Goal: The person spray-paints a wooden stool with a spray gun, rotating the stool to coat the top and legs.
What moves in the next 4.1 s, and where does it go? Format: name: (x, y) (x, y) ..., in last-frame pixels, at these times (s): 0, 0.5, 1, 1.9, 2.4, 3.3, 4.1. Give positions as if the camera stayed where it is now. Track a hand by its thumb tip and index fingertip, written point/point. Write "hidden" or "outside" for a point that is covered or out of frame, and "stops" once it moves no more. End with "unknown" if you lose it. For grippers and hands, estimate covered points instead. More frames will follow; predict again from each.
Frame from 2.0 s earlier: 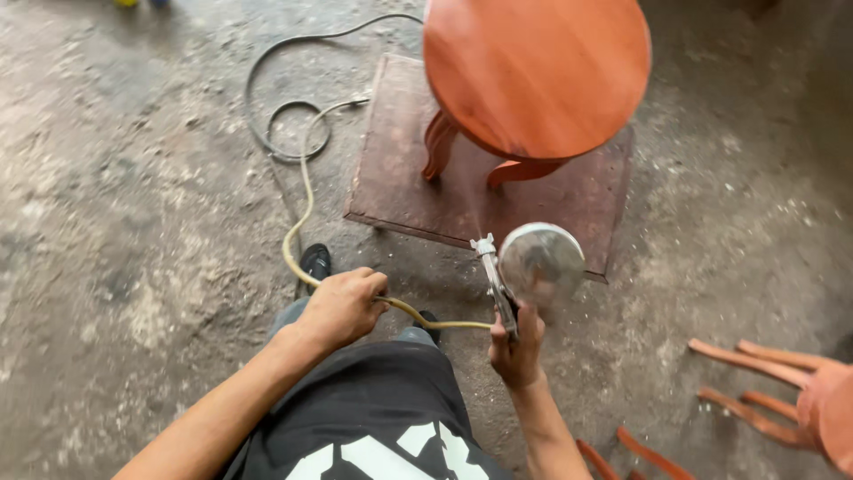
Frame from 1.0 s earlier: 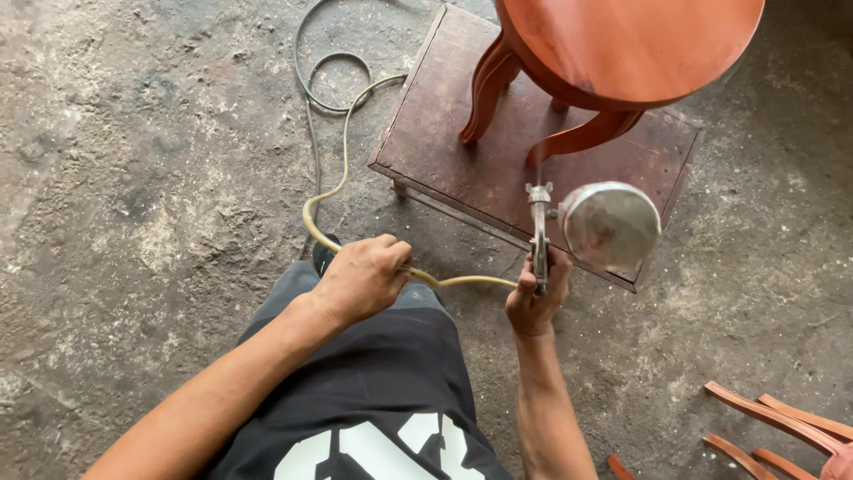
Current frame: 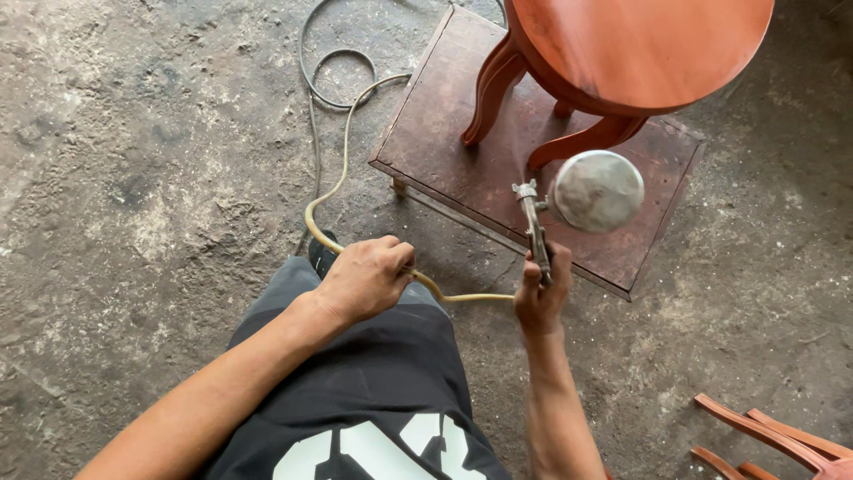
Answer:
metal spray gun with paint cup: (565, 204) (530, 214) (513, 189) (476, 208) (478, 224) (512, 163) (490, 191)
yellow air hose: (420, 276) (403, 271) (369, 193) (338, 198) (343, 195) (386, 140) (370, 154)
left hand: (412, 277)/(405, 269) (399, 273)/(391, 262) (365, 194)/(363, 185) (330, 198)/(330, 191) (336, 194)/(336, 187) (384, 139)/(384, 131) (364, 156)/(364, 147)
right hand: (535, 264)/(537, 251) (500, 268)/(509, 258) (463, 206)/(474, 211) (427, 214)/(442, 225) (430, 224)/(436, 233) (456, 170)/(466, 173) (425, 194)/(453, 191)

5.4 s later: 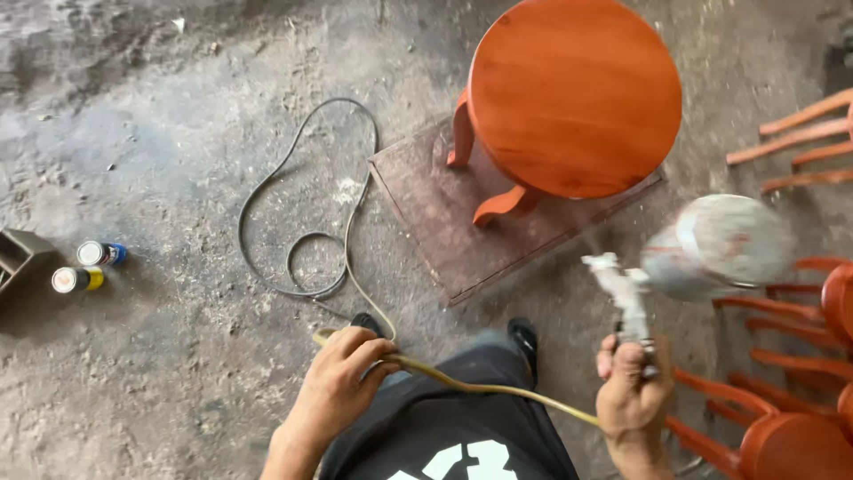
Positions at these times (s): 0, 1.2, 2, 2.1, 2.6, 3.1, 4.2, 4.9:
metal spray gun with paint cup: (662, 271) (415, 192) (194, 56) (233, 40) (381, 95) outside outside outside
yellow air hose: (407, 363) (225, 52) outside outside outside outside outside outside
left hand: (396, 367)/(391, 347) (216, 42)/(225, 36) outside outside outside outside outside outside
right hand: (632, 348)/(617, 343) (330, 198)/(361, 214) (151, 15)/(188, 59) (189, 1)/(214, 39) (361, 64)/(356, 67) outside outside outside

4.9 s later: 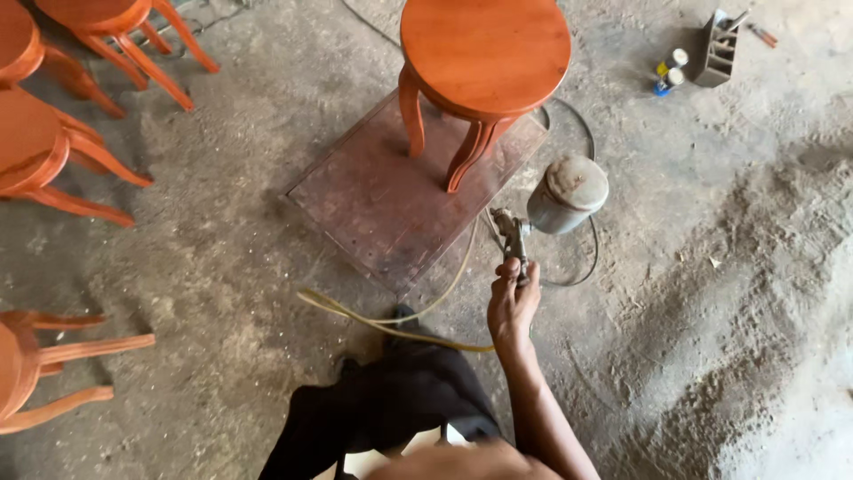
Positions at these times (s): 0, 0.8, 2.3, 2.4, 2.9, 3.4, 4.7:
metal spray gun with paint cup: (546, 213) (497, 166) (573, 117) (541, 110) outside (645, 65) (599, 54)
yellow air hose: (373, 324) (368, 253) (424, 224) (419, 236) (454, 288) (376, 140) (372, 150)
left hand: (476, 349)/(460, 337) (358, 221)/(348, 218) (435, 201)/(435, 196) (440, 214)/(442, 212) (436, 288)/(441, 287) (373, 145)/(371, 131) (372, 156)/(370, 142)
right hand: (515, 261)/(507, 269) (454, 223)/(463, 222) (543, 160)/(534, 198) (508, 155)/(501, 191) (623, 76)/(595, 114) (611, 117)/(583, 151) (565, 89)/(553, 137)

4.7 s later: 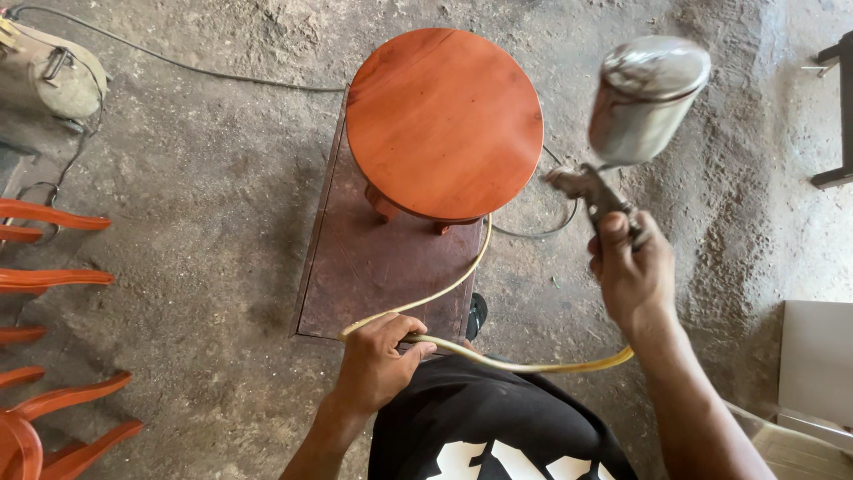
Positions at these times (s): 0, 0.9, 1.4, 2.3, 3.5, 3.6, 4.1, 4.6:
metal spray gun with paint cup: (621, 149) (629, 127) (508, 176) (593, 105) (571, 93) (531, 114) (538, 86) (561, 57)
yellow air hose: (429, 340) (430, 335) (411, 330) (421, 320) (416, 309) (413, 309) (413, 304) (413, 302)
left hand: (434, 347)/(421, 332) (436, 344)/(421, 327) (416, 334)/(404, 321) (425, 326)/(415, 315) (419, 310)/(408, 301) (413, 310)/(402, 301) (411, 307)/(399, 296) (413, 304)/(401, 293)
right hand: (617, 212)/(606, 239) (621, 187)/(613, 213) (520, 251)/(520, 264) (584, 162)/(580, 186) (572, 147)/(560, 167) (539, 171)/(529, 190) (549, 138)/(541, 160) (561, 105)/(556, 140)

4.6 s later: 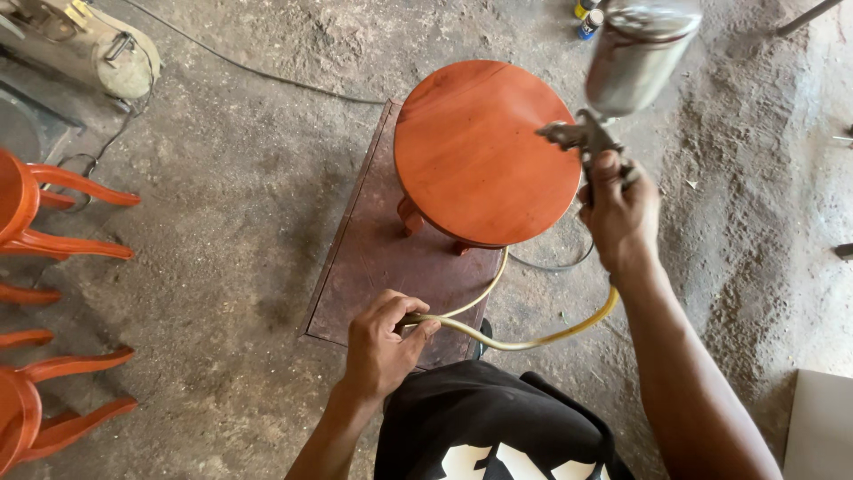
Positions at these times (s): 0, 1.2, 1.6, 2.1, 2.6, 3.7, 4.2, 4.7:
metal spray gun with paint cup: (613, 104) (609, 71) (504, 118) (663, 89) (514, 166) (572, 62) (566, 110) (664, 133)
yellow air hose: (437, 319) (439, 319) (433, 320) (450, 326) (443, 329) (437, 331) (440, 336) (463, 345)
left hand: (437, 321)/(426, 308) (440, 322)/(432, 310) (433, 323)/(424, 311) (451, 328)/(441, 316) (448, 332)/(438, 317) (440, 336)/(430, 325) (445, 340)/(434, 326) (468, 349)/(458, 333)
right hand: (608, 149)/(596, 181) (613, 108)/(593, 144) (530, 180)/(517, 194) (652, 121)/(634, 157) (546, 234)/(529, 234) (588, 95)/(567, 137) (578, 159)/(562, 193) (656, 188)/(643, 213)

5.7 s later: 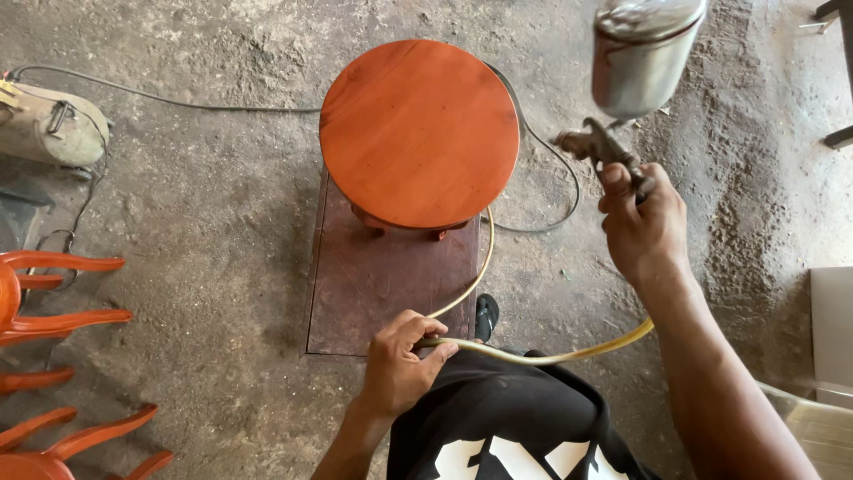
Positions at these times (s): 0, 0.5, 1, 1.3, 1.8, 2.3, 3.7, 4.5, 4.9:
metal spray gun with paint cup: (626, 107) (501, 229) (615, 179) (572, 214) (627, 192) (533, 260) (489, 293) (557, 303) (504, 269)
yellow air hose: (450, 341) (455, 340) (455, 337) (457, 336) (458, 335) (450, 342) (423, 366) (427, 360) (447, 361)
left hand: (454, 346)/(443, 331) (455, 343)/(444, 327) (457, 342)/(447, 326) (460, 341)/(448, 323) (460, 340)/(447, 324) (452, 345)/(441, 328) (421, 367)/(413, 354) (428, 361)/(421, 349) (446, 367)/(441, 353)
right hand: (609, 161)/(616, 194) (539, 293)/(552, 303) (612, 252)/(611, 277) (601, 291)/(598, 307) (628, 274)/(621, 291) (574, 353)/(565, 318) (493, 348)/(488, 327) (534, 355)/(529, 340) (504, 314)/(509, 311)

